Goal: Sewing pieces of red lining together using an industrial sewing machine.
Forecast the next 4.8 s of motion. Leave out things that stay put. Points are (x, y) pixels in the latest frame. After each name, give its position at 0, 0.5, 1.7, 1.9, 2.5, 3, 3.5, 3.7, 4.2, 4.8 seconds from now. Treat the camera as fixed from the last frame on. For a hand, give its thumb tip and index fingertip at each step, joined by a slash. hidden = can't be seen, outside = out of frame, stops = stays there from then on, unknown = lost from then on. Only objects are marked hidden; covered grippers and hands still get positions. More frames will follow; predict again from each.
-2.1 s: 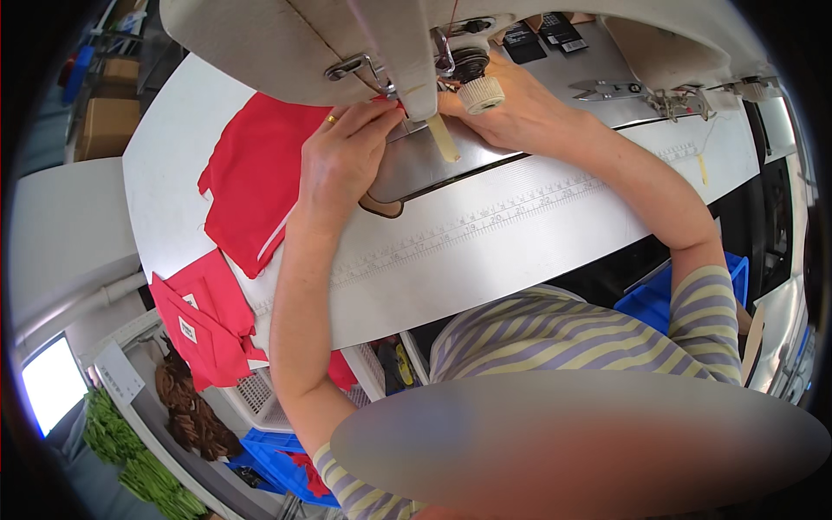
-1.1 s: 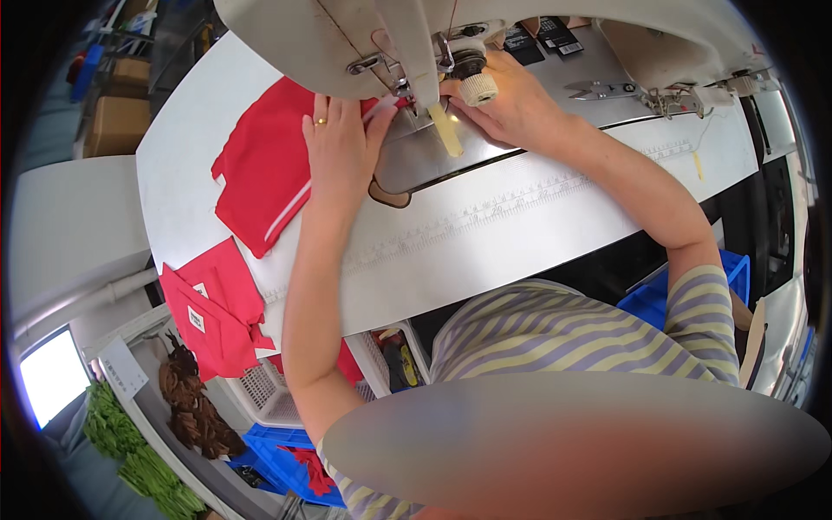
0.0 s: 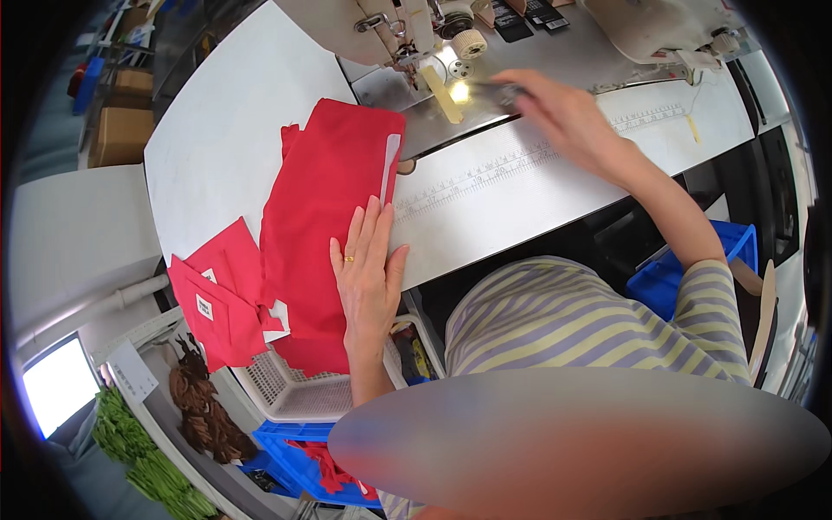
red lining pouch with white trim: (325, 221) (345, 214) (374, 217) (388, 204) (417, 209) (405, 218) (410, 231) (407, 216) (404, 223) (404, 215)
metal thread snips: (507, 91) (527, 88) (636, 94) stops
left hand: (402, 246)/(386, 206) (394, 259)/(391, 225) (444, 228)/(418, 205) (452, 212)/(429, 197) (420, 190)/(413, 176) (416, 191)/(412, 180) (418, 195)/(414, 188) (398, 191)/(395, 184) (410, 195)/(411, 186) (401, 196)/(394, 186)
right hand: (526, 107)/(508, 78) (539, 97)/(529, 70) (442, 196)/(432, 196) (442, 196)/(426, 196) (508, 174)/(505, 165) (482, 200)/(456, 163) (469, 213)/(449, 177) (478, 198)/(462, 171) (478, 242)/(476, 227) (480, 187)/(483, 180)

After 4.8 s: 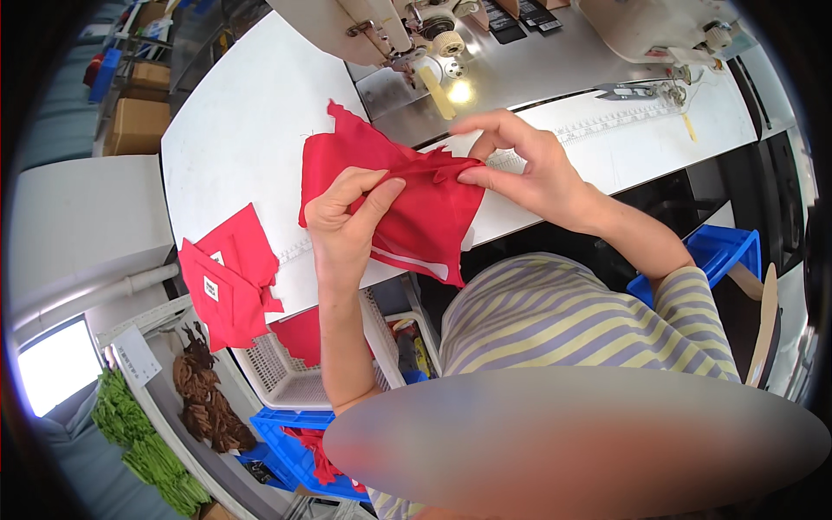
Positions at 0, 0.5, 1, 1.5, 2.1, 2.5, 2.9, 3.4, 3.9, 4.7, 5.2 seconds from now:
red lining pouch with white trim: (397, 201) (396, 204) (365, 203) (347, 192) (368, 142) (368, 135) (334, 128) (312, 120) (331, 102) (321, 198) (377, 183)
left hand: (395, 185)/(390, 176) (389, 184)/(383, 175) (340, 201)/(339, 185) (362, 135)/(366, 131) (404, 87)/(395, 68) (399, 83)/(390, 63) (411, 136)/(422, 118) (401, 115)/(412, 101) (325, 95)/(336, 82) (374, 250)/(385, 216) (462, 212)/(422, 191)
right hand: (467, 176)/(471, 171) (472, 178)/(464, 178) (438, 213)/(424, 200) (419, 196)/(398, 180) (454, 144)/(450, 133) (453, 139)/(452, 132) (457, 141)/(441, 131) (456, 114)/(438, 102) (495, 117)/(472, 101) (441, 200)/(426, 200) (451, 183)/(446, 183)

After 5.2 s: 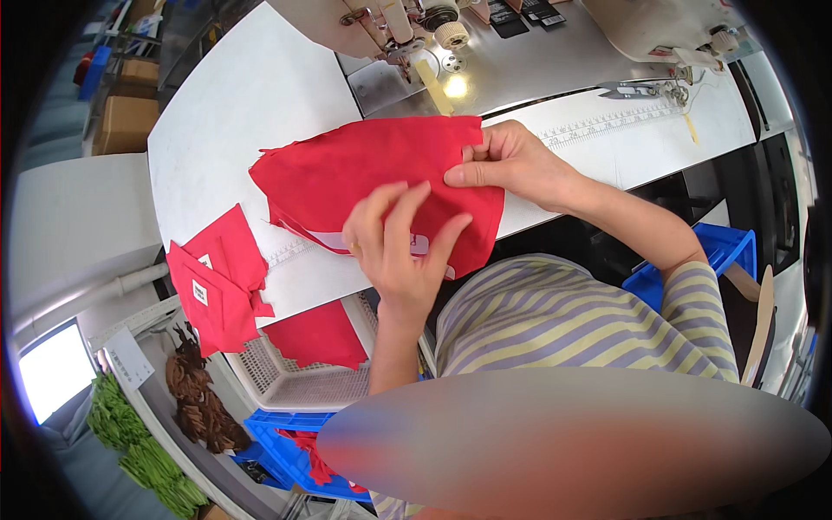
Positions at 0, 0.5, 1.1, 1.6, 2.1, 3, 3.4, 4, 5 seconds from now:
red lining pouch with white trim: (370, 182) (389, 159) (399, 195) (405, 202) (401, 193) (255, 258) (351, 147) (352, 103) (286, 81)
left hand: (460, 213)/(418, 191) (399, 185)/(382, 188) (386, 168)/(377, 161) (393, 166)/(388, 155) (394, 183)/(387, 168) (229, 203)/(235, 187) (395, 94)/(388, 93) (399, 73)/(385, 61) (390, 92)/(399, 80)
right hand: (449, 182)/(443, 182) (476, 127)/(476, 118) (476, 158)/(465, 157) (473, 194)/(480, 162) (476, 164)/(470, 160) (346, 253)/(318, 243) (454, 160)/(440, 144) (448, 135)/(442, 125) (448, 93)/(432, 81)

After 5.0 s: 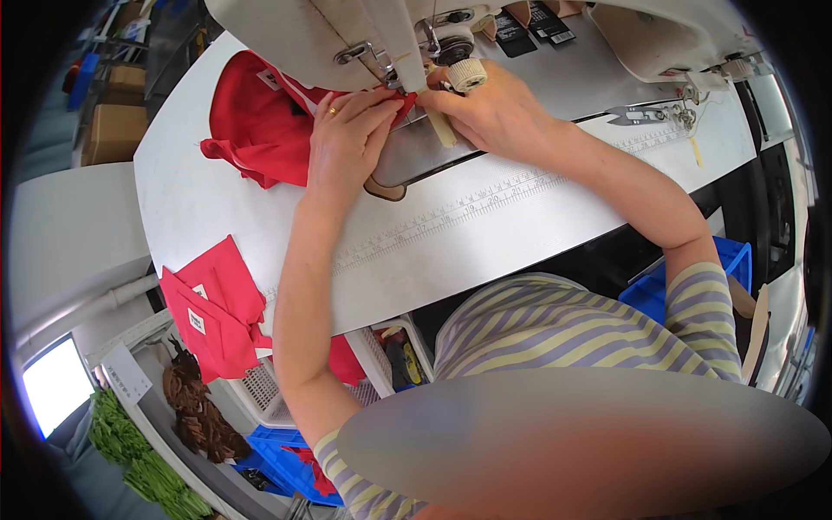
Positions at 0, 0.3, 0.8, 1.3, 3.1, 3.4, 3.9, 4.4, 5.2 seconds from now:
red lining pouch with white trim: (273, 127) (259, 115) (285, 146) (310, 285) (319, 495) (319, 495) (319, 495) hidden hidden
red lining panel with logo pocket: (205, 329) (205, 329) (205, 329) (205, 329) (207, 342) (209, 334) (371, 267) hidden hidden
red lining panel with white strip: hidden hidden hidden hidden (325, 341) (324, 345) (355, 385) (511, 295) (494, 269)
left hand: (386, 114)/(395, 101) (365, 119)/(367, 109) (204, 190)/(231, 186) (235, 329)/(242, 329) (333, 314)/(324, 311) (330, 317)/(324, 316) (334, 386)/(322, 375) (440, 298)/(421, 301) (463, 253)/(445, 256)
right hand: (448, 115)/(431, 103) (481, 127)/(459, 110) (370, 227)/(342, 169) (378, 196)/(383, 180) (240, 319)/(239, 300) (226, 297)/(223, 287) (426, 146)/(421, 144) (476, 278)/(457, 271) (488, 254)/(494, 247)

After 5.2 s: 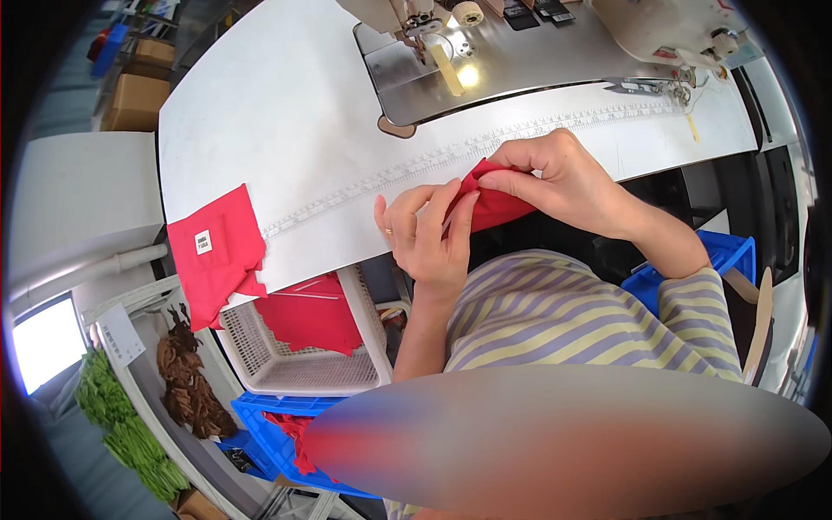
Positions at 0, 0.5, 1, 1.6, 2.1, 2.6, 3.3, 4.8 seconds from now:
red lining panel with white strip: (494, 201) (490, 199) (486, 206) (490, 207) (492, 201) (493, 200) (484, 205) (367, 156)
left hand: (466, 192)/(447, 184) (456, 184)/(453, 176) (466, 200)/(452, 197) (469, 193)/(466, 174) (455, 186)/(454, 172) (449, 183)/(447, 173) (431, 184)/(437, 180) (417, 77)/(410, 79)
right hand: (488, 179)/(494, 180) (488, 177)/(499, 175) (493, 191)/(493, 183) (490, 194)/(475, 167) (494, 183)/(497, 178) (497, 175)/(493, 175) (481, 184)/(471, 178) (460, 105)/(457, 97)

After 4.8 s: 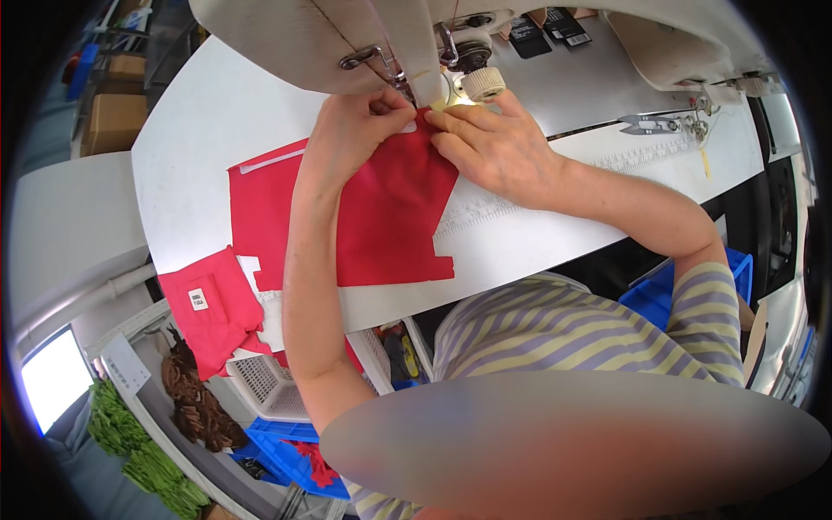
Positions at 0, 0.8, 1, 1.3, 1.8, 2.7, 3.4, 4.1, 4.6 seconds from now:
red lining panel with white strip: (358, 214) (358, 210) (353, 202) (353, 197) (351, 198) (315, 192) (312, 189) (323, 180) (323, 180)
black care label: (528, 40) (528, 40) (528, 40) (528, 40) (528, 40) (528, 40) (528, 40) (519, 36) (492, 136)
left hand: (406, 113)/(399, 114) (406, 106)/(398, 103) (401, 97)/(394, 92) (399, 92)/(395, 86) (404, 102)/(388, 90) (396, 128)/(397, 109) (397, 121)/(404, 103) (426, 139)/(441, 121) (504, 114)/(521, 108)
right hand: (458, 151)/(455, 142) (455, 147)/(453, 137) (448, 140)/(447, 132) (448, 135)/(446, 129) (449, 140)/(447, 134) (449, 171)/(443, 156) (454, 151)/(448, 141) (534, 36)/(532, 31) (574, 57)/(572, 44)

